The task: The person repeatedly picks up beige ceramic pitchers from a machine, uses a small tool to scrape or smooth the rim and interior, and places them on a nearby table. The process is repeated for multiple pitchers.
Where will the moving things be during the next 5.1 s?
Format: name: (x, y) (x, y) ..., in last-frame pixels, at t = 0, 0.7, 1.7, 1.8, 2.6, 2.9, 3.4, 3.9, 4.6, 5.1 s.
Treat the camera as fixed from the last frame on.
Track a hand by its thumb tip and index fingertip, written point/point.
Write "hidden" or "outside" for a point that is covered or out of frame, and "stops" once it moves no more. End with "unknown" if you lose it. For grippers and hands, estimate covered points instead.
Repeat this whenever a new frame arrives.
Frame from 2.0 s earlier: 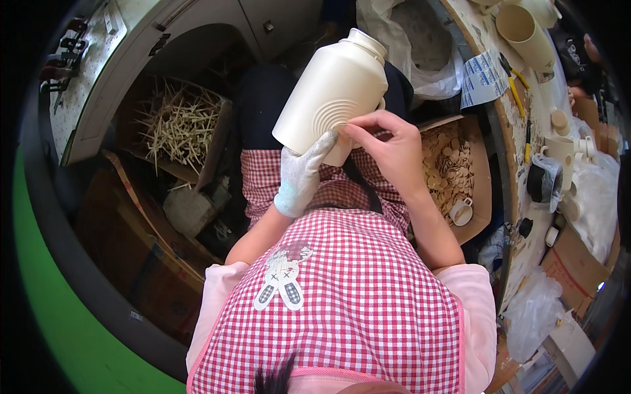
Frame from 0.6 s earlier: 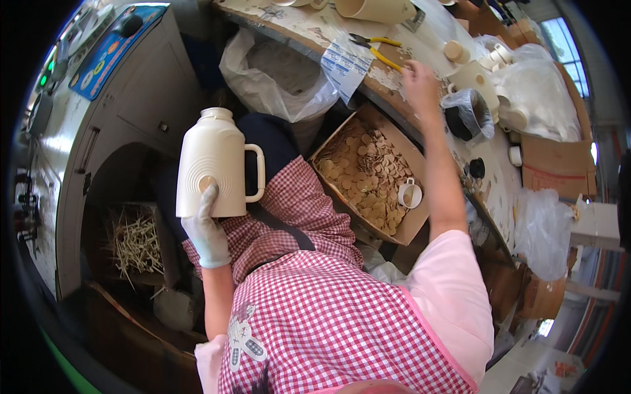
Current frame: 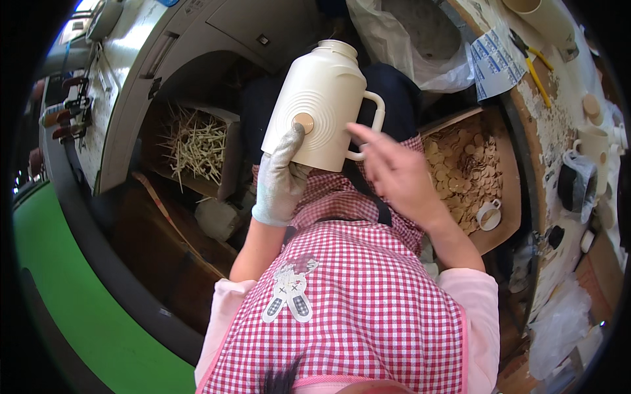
beige pitcher with handle: (315, 106) (312, 102) (321, 125) (318, 127) (312, 125) (313, 120) (343, 130) (380, 146) (34, 166) (58, 129)
small round wooden disc: (303, 123) (303, 123) (306, 144) (324, 137) (324, 130) (336, 125) (305, 167) (364, 197) hidden hidden
yellow and black craft knife: hidden hidden hidden hidden hidden (420, 193) (431, 147) (508, 150) (559, 156) (559, 156)
left hand: (294, 127)/(303, 113) (314, 147)/(313, 121) (298, 156)/(302, 134) (307, 153)/(314, 135) (317, 150)/(321, 137) (342, 141)/(342, 139) (297, 173)/(303, 154) (325, 144)/(330, 115) unknown
right hand: (370, 149)/(357, 127) (337, 149)/(320, 118) (408, 64)/(408, 55) (358, 143)/(348, 122) (356, 164)/(331, 136) (354, 156)/(344, 130) (420, 107)/(419, 74) (503, 113)/(477, 91) (499, 84)/(500, 67) (413, 92)/(407, 81)

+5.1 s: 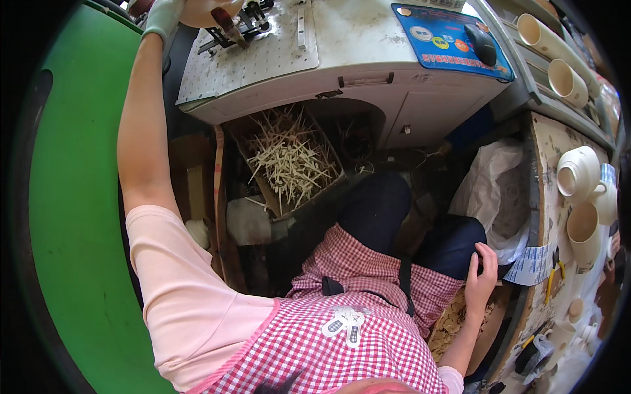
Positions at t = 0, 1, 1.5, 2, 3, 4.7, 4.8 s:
beige pitcher with handle: (205, 11) hidden hidden outside stops
beige pitcher with handle: (197, 233) (208, 256) (218, 241) (256, 230) (369, 257) (273, 181) (273, 177)
yellow and black craft knife: (532, 337) (532, 337) (532, 337) (532, 337) (537, 324) hidden hidden
thin beige plastic sprue: hidden hidden hidden (241, 248) (327, 235) hidden hidden
left hand: (187, 2)/outside (216, 216)/(214, 211) (221, 221)/(214, 215) (255, 245)/(240, 227) (345, 247)/(339, 227) (242, 165)/(211, 156) (241, 156)/(210, 148)
right hand: (477, 256)/(479, 247) (412, 251)/(416, 237) (389, 259)/(391, 248) (381, 250)/(391, 227) (546, 307)/(543, 308) (532, 294)/(532, 292) (536, 298)/(537, 298)

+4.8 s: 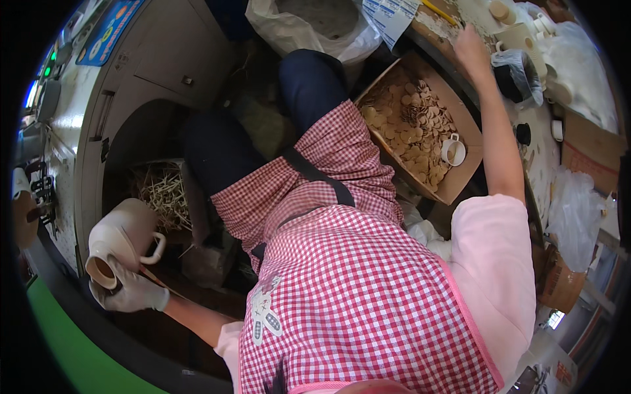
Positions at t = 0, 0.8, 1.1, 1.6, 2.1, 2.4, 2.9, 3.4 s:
beige pitcher with handle: (122, 240) (175, 198) (160, 187) (203, 188) (212, 205) (214, 209) (218, 187) (253, 109)
translucent white sealing ring: hidden hidden hidden (203, 198) (225, 214) hidden hidden hidden
left hand: (108, 255)/(96, 276) (145, 227)/(132, 212) (180, 211)/(110, 184) (252, 213)/(174, 172) (264, 224)/(186, 195) (279, 225)/(203, 189) (243, 205)/(169, 160) (214, 152)/(227, 122)
right hand: (448, 29)/(451, 30) (332, 31)/(332, 30) (334, 28)/(340, 29) (240, 190)/(202, 196) (252, 222)/(221, 218) (273, 212)/(255, 212) (254, 183)/(250, 168) (307, 2)/(304, 5)

